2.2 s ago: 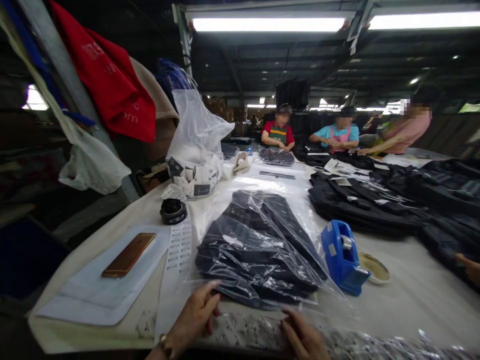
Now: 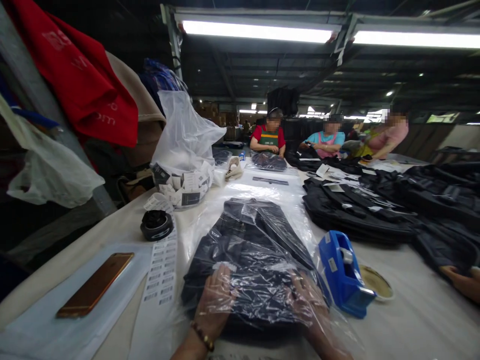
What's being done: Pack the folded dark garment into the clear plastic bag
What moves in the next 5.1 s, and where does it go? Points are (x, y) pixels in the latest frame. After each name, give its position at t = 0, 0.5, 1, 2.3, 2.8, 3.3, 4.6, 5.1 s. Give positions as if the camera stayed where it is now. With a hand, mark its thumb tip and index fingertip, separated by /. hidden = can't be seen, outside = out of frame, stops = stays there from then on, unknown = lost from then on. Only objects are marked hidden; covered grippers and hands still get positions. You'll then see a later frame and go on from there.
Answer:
folded dark garment: (253, 270) (253, 266) (253, 269) (253, 259) (255, 250) (256, 259) stops
clear plastic bag: (253, 274) (253, 273) (252, 276) (255, 265) (257, 258) (256, 267) stops
left hand: (231, 287)/(231, 269) (218, 303)/(219, 278) unknown

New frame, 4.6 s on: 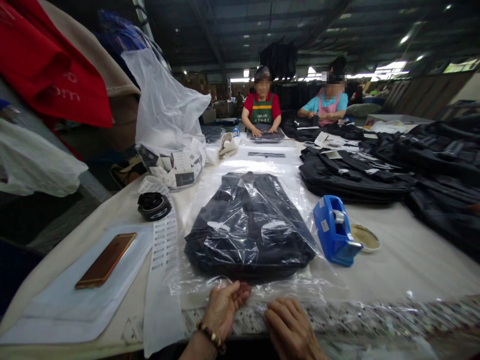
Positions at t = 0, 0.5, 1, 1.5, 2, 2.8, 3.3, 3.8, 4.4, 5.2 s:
left hand: (240, 283)/(236, 284) (213, 272)/(211, 278) (226, 269)/(225, 247) (223, 280)/(230, 260) (231, 299)/(242, 287) (227, 267)/(221, 276) (273, 271)/(269, 268) (270, 261)/(265, 268) (265, 261)/(262, 267) (265, 262)/(263, 267)
right hand: (276, 315)/(265, 312) (312, 288)/(314, 271) (287, 262)/(284, 242) (293, 278)/(291, 255) (311, 292)/(293, 280) (300, 267)/(304, 277) (301, 265)/(303, 274) (327, 278)/(330, 285) (329, 263)/(330, 274) (348, 228)/(348, 240)

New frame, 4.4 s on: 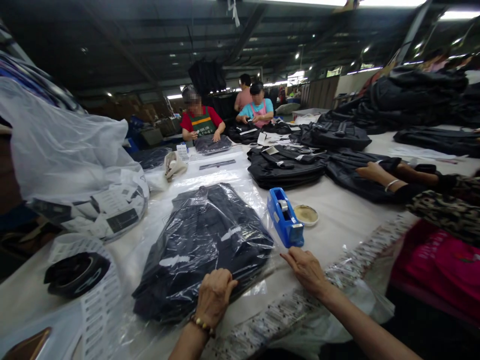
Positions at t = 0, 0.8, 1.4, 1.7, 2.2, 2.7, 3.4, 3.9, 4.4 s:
left hand: (231, 279)/(229, 286) (231, 280)/(230, 287) (232, 280)/(231, 286) (233, 280)/(232, 285) (237, 282)/(233, 283) (236, 283)/(233, 283) (229, 284)/(231, 288) (146, 342)/(150, 351) (148, 321)/(149, 329)
right hand: (284, 253)/(289, 262) (290, 214)/(294, 225) (299, 240)/(300, 246) (292, 265)/(295, 269) (248, 271)/(249, 276) (247, 262)/(249, 254) (245, 299)/(238, 280) (245, 302)/(235, 284) (245, 301)/(235, 283)

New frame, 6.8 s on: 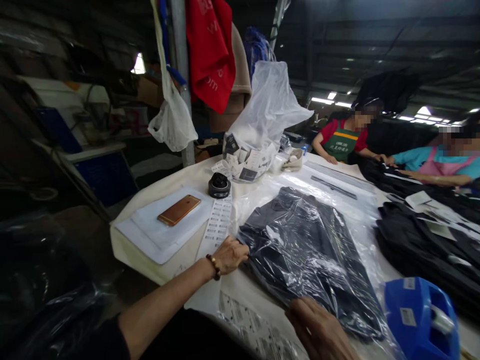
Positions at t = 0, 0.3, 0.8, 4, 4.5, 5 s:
folded dark garment: (307, 258) (304, 253) (295, 243) (350, 282) (356, 267) (313, 269)
clear plastic bag: (307, 258) (304, 253) (295, 243) (351, 280) (357, 265) (313, 266)
left hand: (246, 258)/(243, 260) (246, 258)/(244, 259) (246, 255)/(244, 256) (368, 295)/(354, 291) (300, 248)/(315, 241) (300, 314)/(305, 287)

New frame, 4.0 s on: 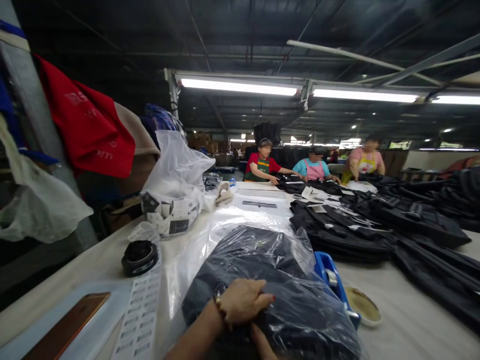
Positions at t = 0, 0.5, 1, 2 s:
folded dark garment: (264, 295) (259, 280) (241, 302) (249, 291)
clear plastic bag: (264, 292) (259, 278) (241, 298) (249, 288)
left hand: (273, 299)/(271, 300) (213, 291)/(226, 275) outside/(237, 329) outside

